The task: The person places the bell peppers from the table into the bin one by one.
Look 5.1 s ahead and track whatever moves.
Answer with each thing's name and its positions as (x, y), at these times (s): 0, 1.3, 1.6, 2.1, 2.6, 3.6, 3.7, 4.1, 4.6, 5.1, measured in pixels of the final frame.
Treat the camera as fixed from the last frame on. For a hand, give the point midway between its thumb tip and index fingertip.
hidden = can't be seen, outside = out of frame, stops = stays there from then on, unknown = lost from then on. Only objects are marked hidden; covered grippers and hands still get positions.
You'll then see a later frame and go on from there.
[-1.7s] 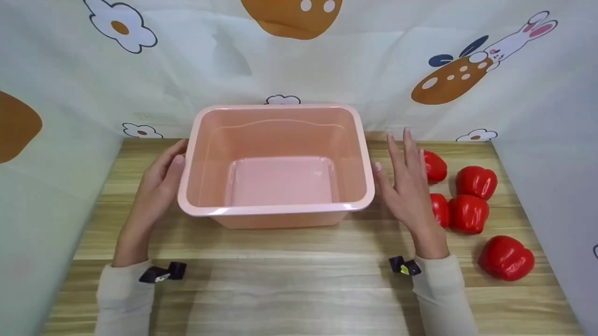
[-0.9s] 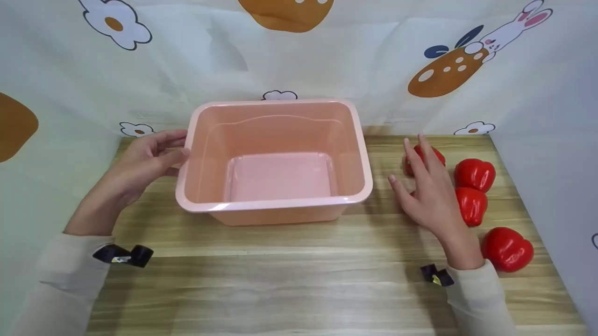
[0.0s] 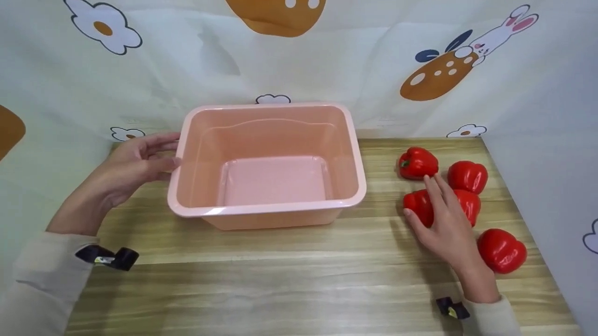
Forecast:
red bell pepper: (420, 207) (420, 207) (420, 207) (421, 207) (419, 203) (417, 199) (416, 198) (415, 188) (417, 174) (414, 163)
right hand: (410, 198) (431, 219) (428, 212) (420, 204) (413, 197) (410, 194) (409, 192) (409, 181) (410, 168) (405, 157)

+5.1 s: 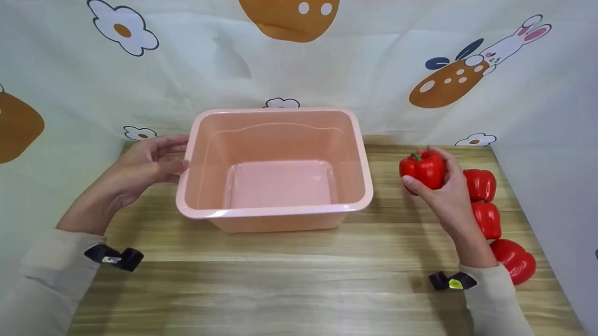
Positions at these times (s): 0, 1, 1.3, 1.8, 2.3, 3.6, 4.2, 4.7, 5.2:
red bell pepper: (422, 170) (407, 149) (397, 142) (377, 137) (357, 136) (330, 143) (288, 175) stops
right hand: (412, 163) (395, 144) (386, 137) (364, 132) (341, 135) (313, 146) (303, 145) (321, 144) (342, 150)

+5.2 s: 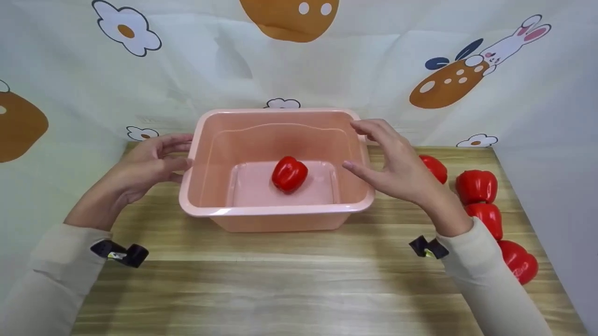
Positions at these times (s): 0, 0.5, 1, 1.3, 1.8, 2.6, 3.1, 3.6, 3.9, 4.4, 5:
red bell pepper: (519, 261) (519, 261) (519, 261) (519, 261) (519, 261) (519, 261) (519, 261) (519, 261) (519, 261) (504, 263) (501, 262)
right hand: (342, 149) (372, 155) (408, 160) (418, 170) (442, 192) (488, 232) (516, 262) (535, 278) (533, 274) (517, 267) (505, 254)

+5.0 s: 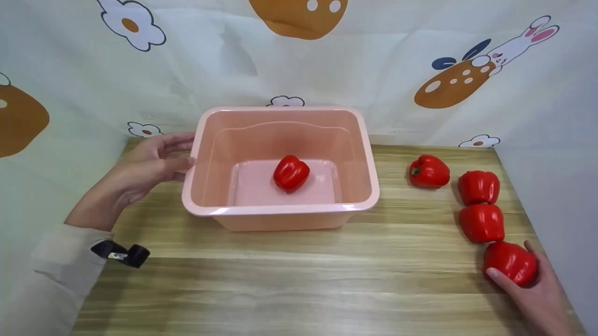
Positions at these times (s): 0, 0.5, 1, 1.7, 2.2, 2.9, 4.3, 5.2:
red bell pepper: (510, 264) (509, 261) (510, 263) (520, 257) (512, 239) (473, 203) (422, 148) (368, 124)
right hand: (506, 255) (502, 248) (501, 248) (507, 242) (496, 224) (455, 189) (405, 137) (349, 124)

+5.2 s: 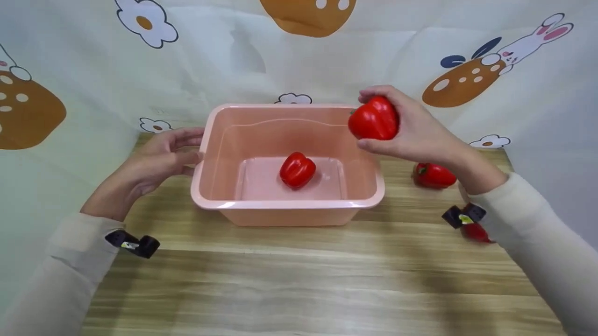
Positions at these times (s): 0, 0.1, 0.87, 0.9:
red bell pepper: (374, 120) (364, 121) (335, 125) (333, 125)
right hand: (355, 121) (346, 124) (320, 133) (319, 134)

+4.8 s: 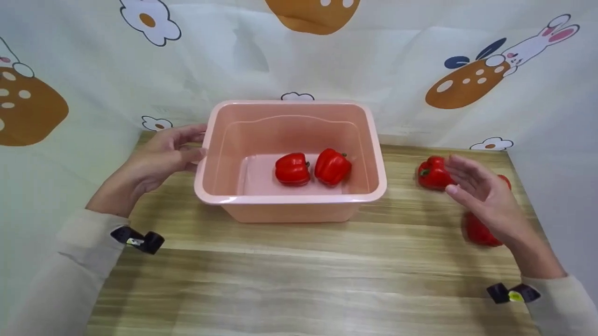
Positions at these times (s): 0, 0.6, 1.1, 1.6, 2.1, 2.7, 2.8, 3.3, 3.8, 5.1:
red bell pepper: (484, 230) (484, 230) (484, 230) (484, 230) (484, 230) (493, 224) (493, 224) (492, 220) (494, 223) (513, 197)
right hand: (445, 175) (496, 199) (520, 223) (516, 246) (506, 239) (495, 227) (492, 224) (482, 213) (485, 216) (495, 189)

